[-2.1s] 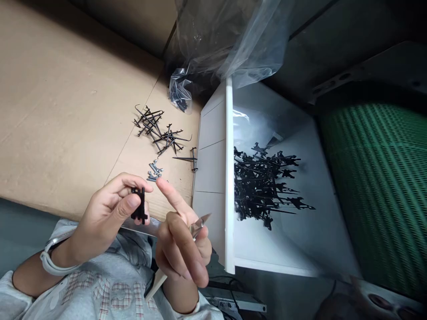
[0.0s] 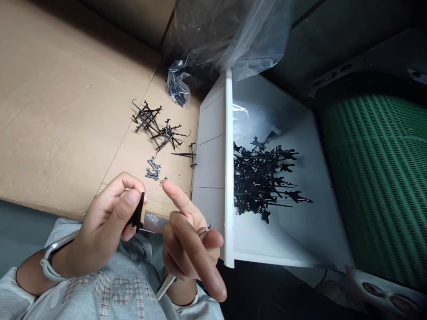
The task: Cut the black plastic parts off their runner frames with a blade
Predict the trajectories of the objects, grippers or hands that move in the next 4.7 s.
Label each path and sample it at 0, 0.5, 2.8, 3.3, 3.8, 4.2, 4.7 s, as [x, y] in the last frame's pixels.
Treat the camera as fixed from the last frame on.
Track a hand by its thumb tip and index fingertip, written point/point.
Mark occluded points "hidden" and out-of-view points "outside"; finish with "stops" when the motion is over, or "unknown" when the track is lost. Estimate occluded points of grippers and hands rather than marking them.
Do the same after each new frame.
small black plastic part: [138, 212] [143, 218] hidden [167, 218] [168, 222] stops
craft knife with pale handle: [197, 238] [195, 238] [171, 225] [178, 227] [186, 230] [183, 229] [182, 226]
left hand: [136, 186]/[138, 205] [147, 196]/[155, 206] unknown
right hand: [218, 240]/[177, 178] [212, 231]/[158, 186] [170, 228]/[152, 227] unknown

